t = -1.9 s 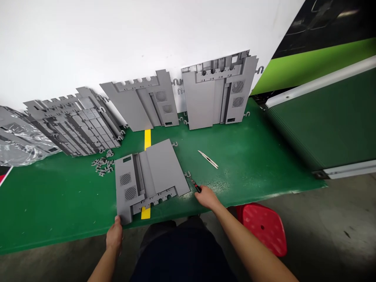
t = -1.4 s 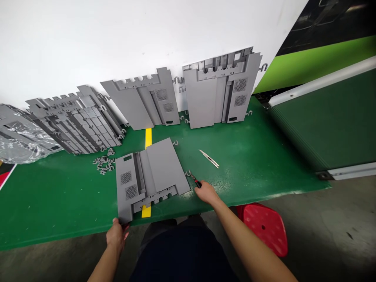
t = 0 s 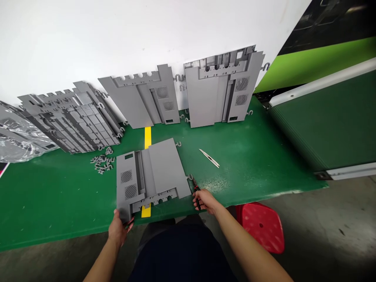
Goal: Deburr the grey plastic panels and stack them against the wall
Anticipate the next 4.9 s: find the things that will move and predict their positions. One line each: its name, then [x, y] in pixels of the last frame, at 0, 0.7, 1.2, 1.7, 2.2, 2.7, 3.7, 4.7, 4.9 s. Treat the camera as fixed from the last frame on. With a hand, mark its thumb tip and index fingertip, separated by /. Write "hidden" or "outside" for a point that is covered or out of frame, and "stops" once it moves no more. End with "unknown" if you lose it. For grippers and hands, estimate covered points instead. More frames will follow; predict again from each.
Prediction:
grey plastic panel: [151, 176] [150, 175] [149, 176] [149, 175] [148, 177] [148, 177] [148, 177] [146, 186] [146, 186]
black-handled cutting pliers: [196, 190] [192, 187] [189, 185] [188, 183] [188, 184] [188, 183] [193, 182] [171, 159] [171, 157]
left hand: [119, 210]/[121, 211] [119, 209]/[121, 211] [117, 208]/[119, 209] [116, 208]/[118, 211] [116, 209]/[119, 211] [115, 209]/[118, 210] [107, 210]/[115, 208] [102, 214]/[107, 221] [102, 213]/[108, 220]
right hand: [195, 197]/[194, 196] [193, 196]/[193, 194] [190, 191]/[189, 191] [185, 182]/[189, 192] [184, 182]/[189, 191] [185, 181]/[190, 192] [193, 179]/[195, 192] [168, 158]/[174, 167] [167, 156]/[174, 166]

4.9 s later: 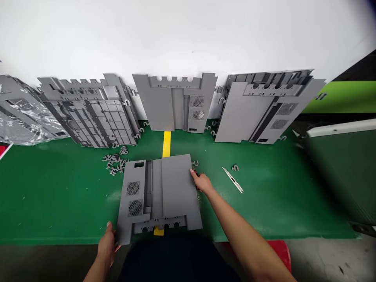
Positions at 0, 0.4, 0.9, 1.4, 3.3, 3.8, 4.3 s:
grey plastic panel: [160, 195] [159, 197] [162, 193] [162, 194] [157, 215] [108, 235] [104, 215]
black-handled cutting pliers: [196, 172] [195, 172] [195, 171] [194, 171] [217, 197] stops
left hand: [112, 222]/[117, 230] [111, 220]/[115, 229] [160, 151]/[161, 154] [166, 156]/[165, 162] [145, 160]/[131, 180] outside unknown
right hand: [191, 170]/[194, 180] [190, 168]/[193, 178] [189, 167]/[193, 177] [188, 165]/[192, 177] [212, 218]/[203, 226] [202, 146]/[190, 152] [125, 122]/[136, 135]

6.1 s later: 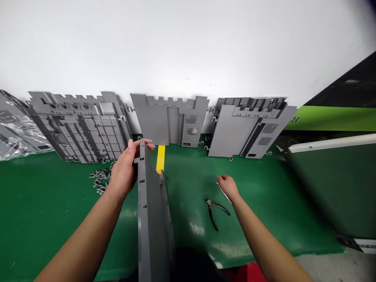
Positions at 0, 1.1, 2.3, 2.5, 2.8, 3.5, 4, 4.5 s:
grey plastic panel: [152, 215] [155, 223] [160, 232] [160, 233] [161, 234] [162, 234] stops
white utility knife: [224, 193] [218, 202] [162, 169] stops
left hand: [132, 140]/[151, 143] [142, 146]/[156, 148] [145, 146]/[161, 149] [145, 147]/[162, 150] [146, 147]/[162, 151] [149, 148]/[162, 150] stops
right hand: [217, 175]/[215, 177] [213, 187]/[207, 189] [170, 164]/[188, 171] [170, 165]/[189, 170] [168, 164]/[188, 169] [169, 168]/[189, 171] stops

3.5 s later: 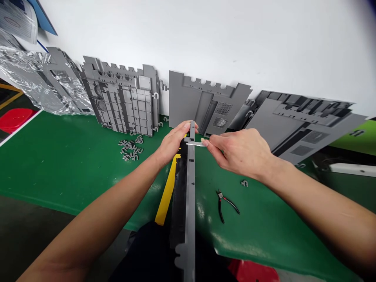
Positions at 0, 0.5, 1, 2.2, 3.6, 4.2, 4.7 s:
white utility knife: [199, 144] [200, 144] [200, 144] [202, 145] [205, 150] stops
right hand: [207, 145]/[223, 154] [208, 143]/[223, 154] [208, 144]/[221, 152] [210, 145]/[225, 154] [215, 152]/[232, 161] [214, 147]/[228, 157] [216, 150]/[232, 159]

